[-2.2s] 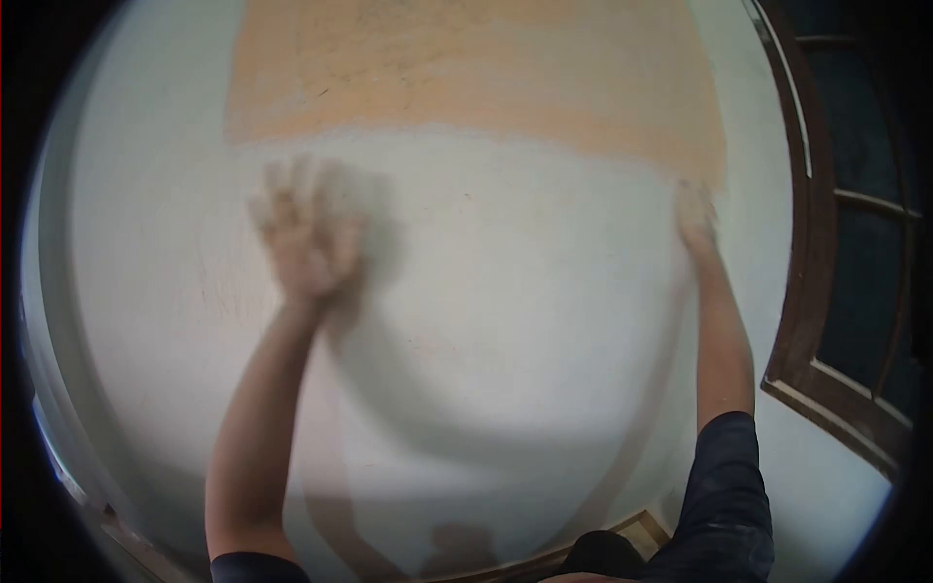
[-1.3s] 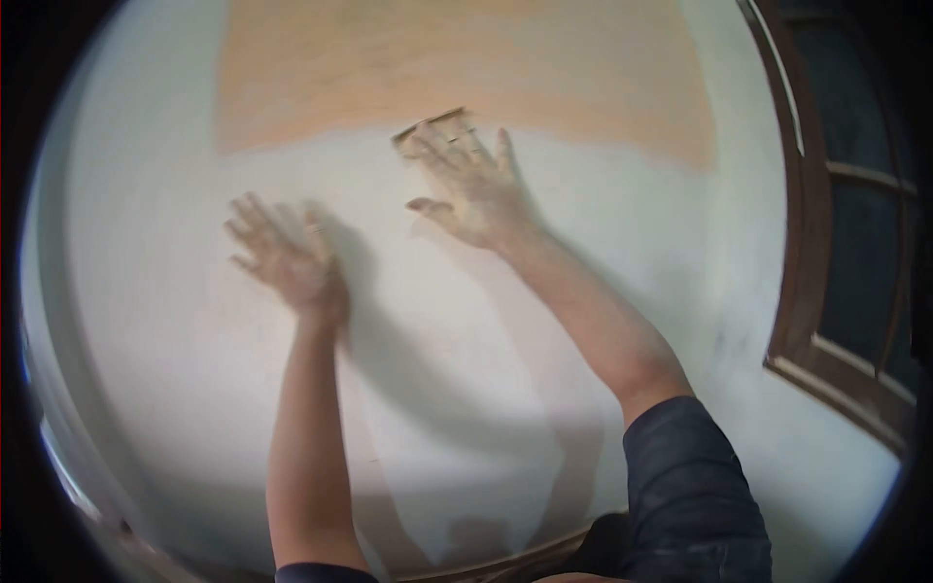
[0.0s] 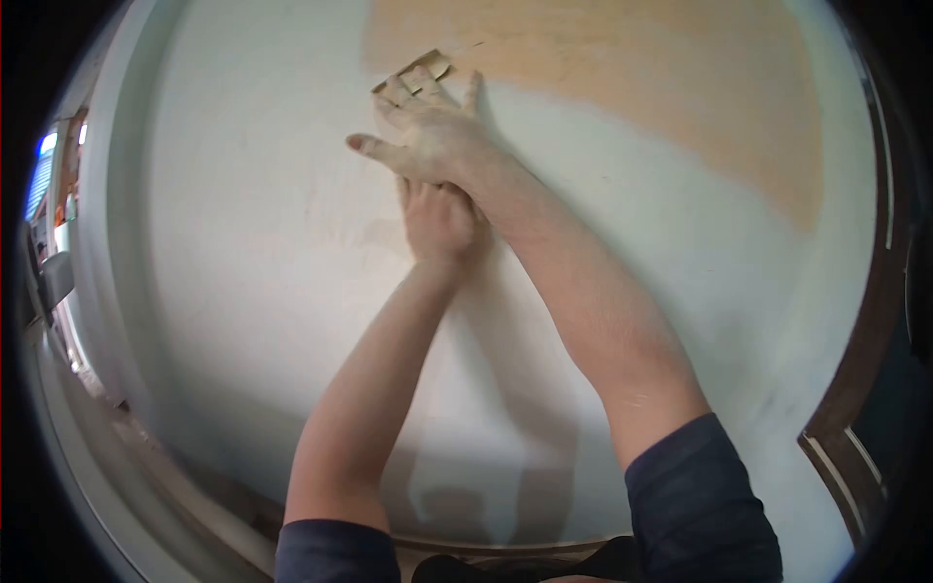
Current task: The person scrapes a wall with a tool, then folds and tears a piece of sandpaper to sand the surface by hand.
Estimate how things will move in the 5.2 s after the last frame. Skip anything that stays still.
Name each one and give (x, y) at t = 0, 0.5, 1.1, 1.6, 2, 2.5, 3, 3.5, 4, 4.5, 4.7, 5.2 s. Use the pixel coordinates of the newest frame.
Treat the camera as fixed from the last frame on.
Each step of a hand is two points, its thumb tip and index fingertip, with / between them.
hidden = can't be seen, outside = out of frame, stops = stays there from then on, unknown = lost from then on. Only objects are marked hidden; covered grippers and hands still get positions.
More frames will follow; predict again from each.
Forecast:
folded piece of sandpaper: (414, 80) (804, 217) (792, 197) (403, 80) (807, 266) (643, 161) (498, 103) (785, 247) (396, 116) (538, 135) (757, 217) (658, 156)
left hand: (474, 188)/(460, 146) (645, 224)/(642, 183) (643, 224)/(637, 179) (516, 217)/(484, 163) (559, 268)/(550, 219) (553, 271)/(535, 216) (463, 227)/(426, 176) (421, 224)/(409, 176) (364, 219)/(355, 193) (381, 236)/(377, 186) (391, 229)/(369, 186) (395, 225)/(386, 182)
right hand: (354, 149)/(391, 88) (774, 231)/(797, 206) (766, 225)/(781, 195) (372, 152)/(382, 91) (781, 269)/(802, 252) (620, 210)/(620, 168) (449, 169)/(474, 102) (747, 243)/(783, 231) (376, 174)/(366, 141) (497, 196)/(511, 136) (713, 218)/(746, 197) (605, 214)/(632, 149)

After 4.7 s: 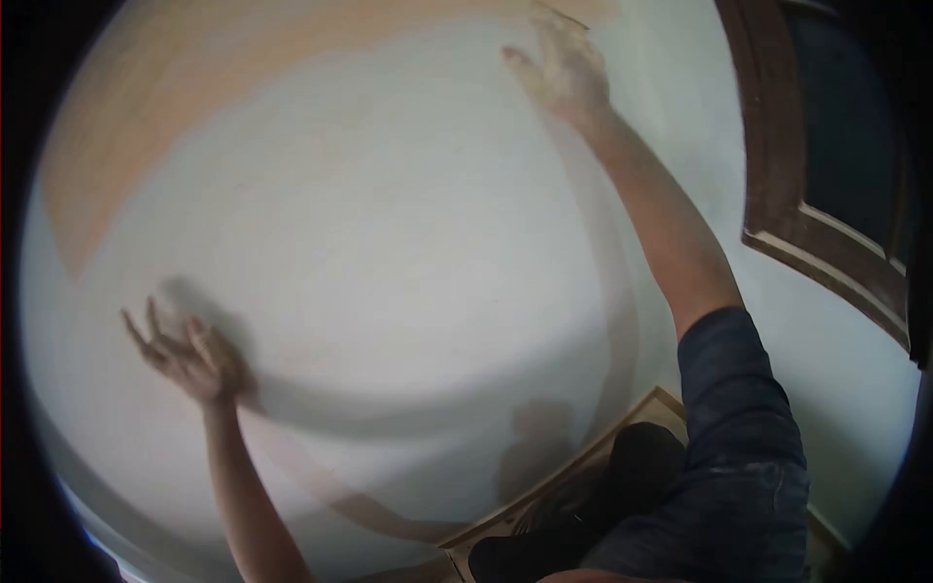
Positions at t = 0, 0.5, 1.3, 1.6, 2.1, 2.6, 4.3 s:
folded piece of sandpaper: (561, 23) (389, 29) (150, 142) (617, 35) (621, 33) (626, 27) (102, 161)
left hand: (190, 321)/(146, 300) (187, 316)/(154, 284) (219, 320)/(178, 286) (217, 325)/(174, 305) (215, 323)/(175, 304) (216, 324)/(177, 302) (165, 307)/(105, 321)
right hand: (507, 54)/(535, 10) (366, 132)/(353, 45) (136, 260)/(132, 164) (562, 42)/(594, 15) (595, 65)/(613, 31) (576, 33)/(608, 2) (128, 270)/(105, 224)

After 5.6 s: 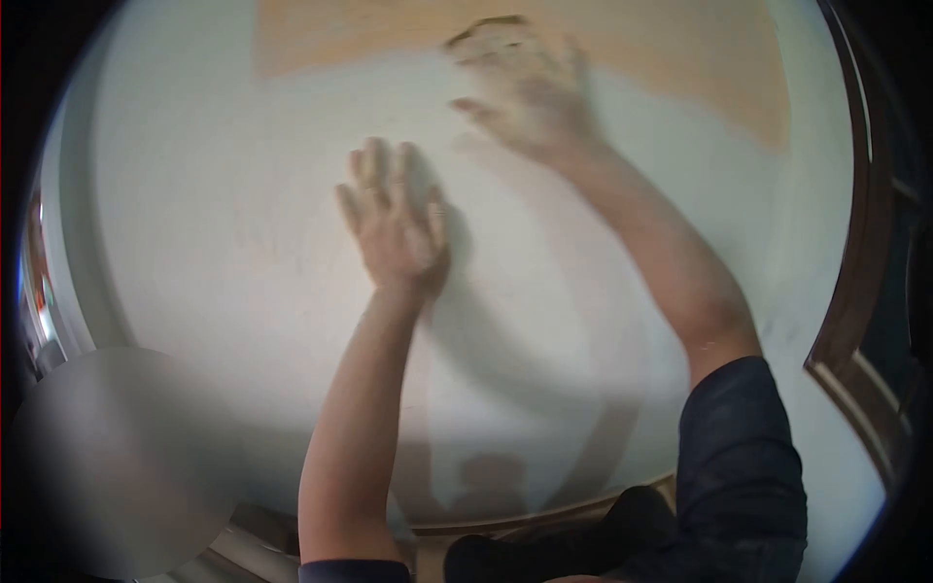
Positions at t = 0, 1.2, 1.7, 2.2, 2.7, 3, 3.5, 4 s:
folded piece of sandpaper: (488, 39) (400, 71) (779, 159) (315, 82) (520, 16) (781, 165) (471, 62) (281, 86)
left hand: (426, 193)/(394, 147) (375, 237)/(353, 182) (340, 240)/(319, 181) (366, 248)/(341, 190) (358, 254)/(331, 198) (370, 253)/(329, 202) (430, 301)/(391, 218) (421, 270)/(379, 211)
right hand: (470, 102)/(474, 48) (364, 168)/(381, 81) (738, 145)/(757, 131) (321, 167)/(308, 90) (471, 90)/(497, 18) (745, 155)/(775, 144) (449, 159)/(458, 72) (259, 179)/(272, 99)

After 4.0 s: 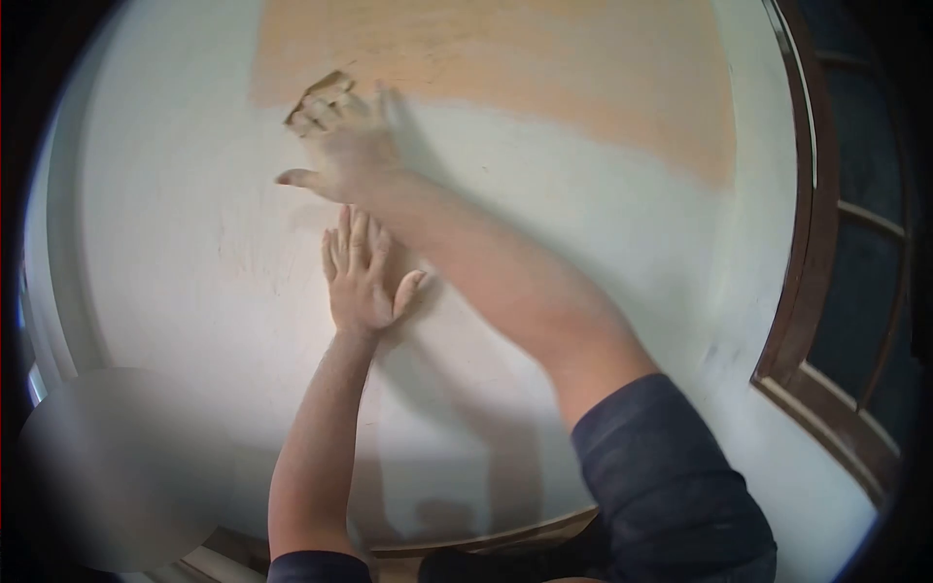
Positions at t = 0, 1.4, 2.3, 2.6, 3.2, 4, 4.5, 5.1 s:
folded piece of sandpaper: (321, 103) (707, 175) (385, 80) (683, 158) (460, 97) (725, 199) (571, 107) (504, 114)
left hand: (417, 273)/(389, 220) (417, 264)/(377, 212) (414, 262)/(377, 212) (412, 262)/(382, 214) (403, 260)/(373, 210) (407, 253)/(397, 210) (476, 270)/(491, 232) (477, 270)/(478, 232)
right hand: (292, 179)/(309, 113) (675, 200)/(700, 173) (351, 155)/(376, 88) (640, 176)/(674, 152) (430, 174)/(442, 108) (689, 199)/(711, 182) (510, 164)/(531, 106) (461, 164)/(488, 117)

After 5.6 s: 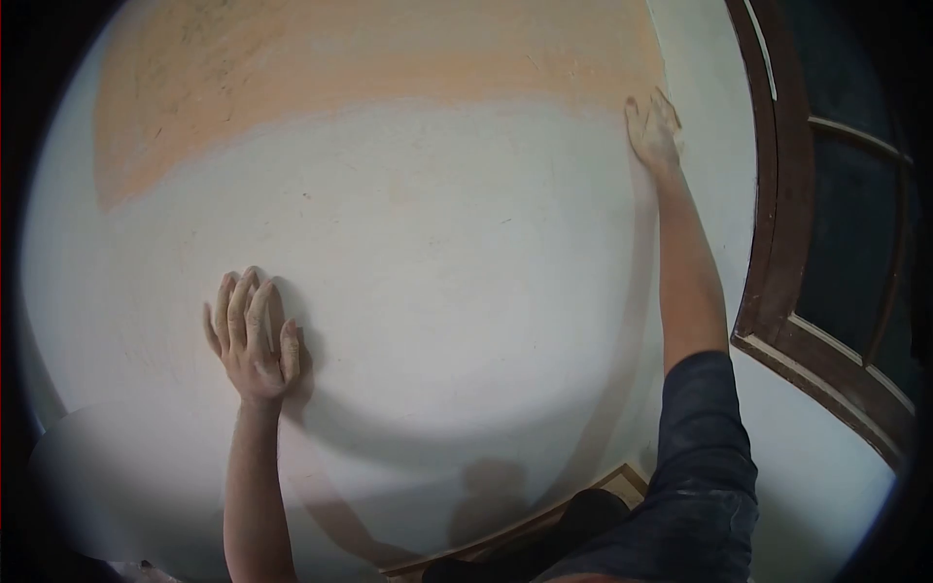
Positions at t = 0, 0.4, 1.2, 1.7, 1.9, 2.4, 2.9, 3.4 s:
folded piece of sandpaper: (665, 111) (620, 100) (166, 142) (604, 124) (384, 120) (74, 231) (647, 134) (648, 95)
left hand: (284, 319)/(264, 281) (284, 324)/(266, 287) (194, 400)/(164, 361) (183, 396)/(151, 354) (186, 404)/(151, 358) (167, 411)/(141, 377) (231, 452)/(192, 407) (264, 432)/(223, 382)
right hand: (625, 109)/(657, 94) (593, 129)/(597, 94) (167, 286)/(148, 167) (552, 187)/(571, 132) (361, 222)/(363, 112) (93, 297)/(67, 254) (609, 157)/(635, 118) (605, 122)/(642, 87)

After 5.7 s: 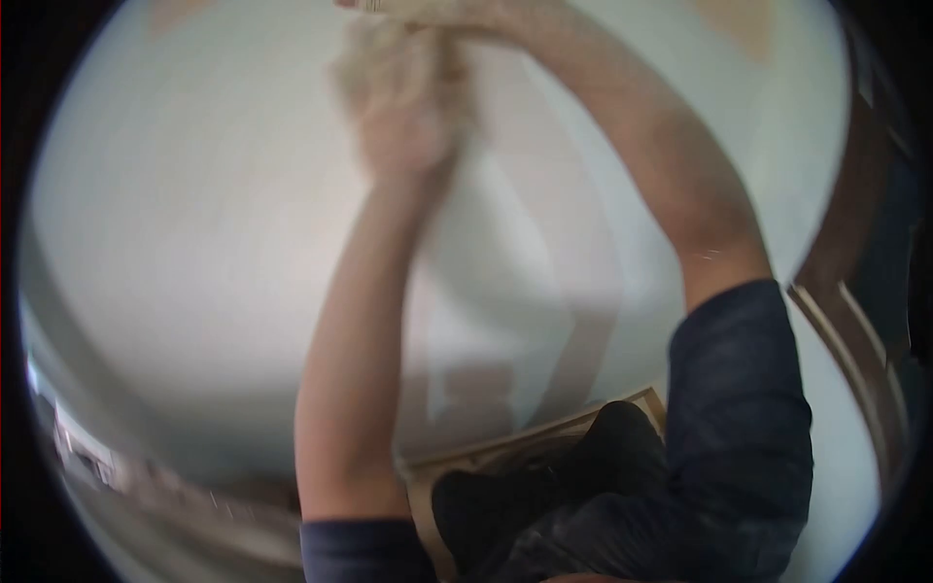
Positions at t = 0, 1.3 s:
left hand: (457, 71)/(438, 24) (435, 63)/(421, 22)
right hand: outside (750, 71)/(761, 50)

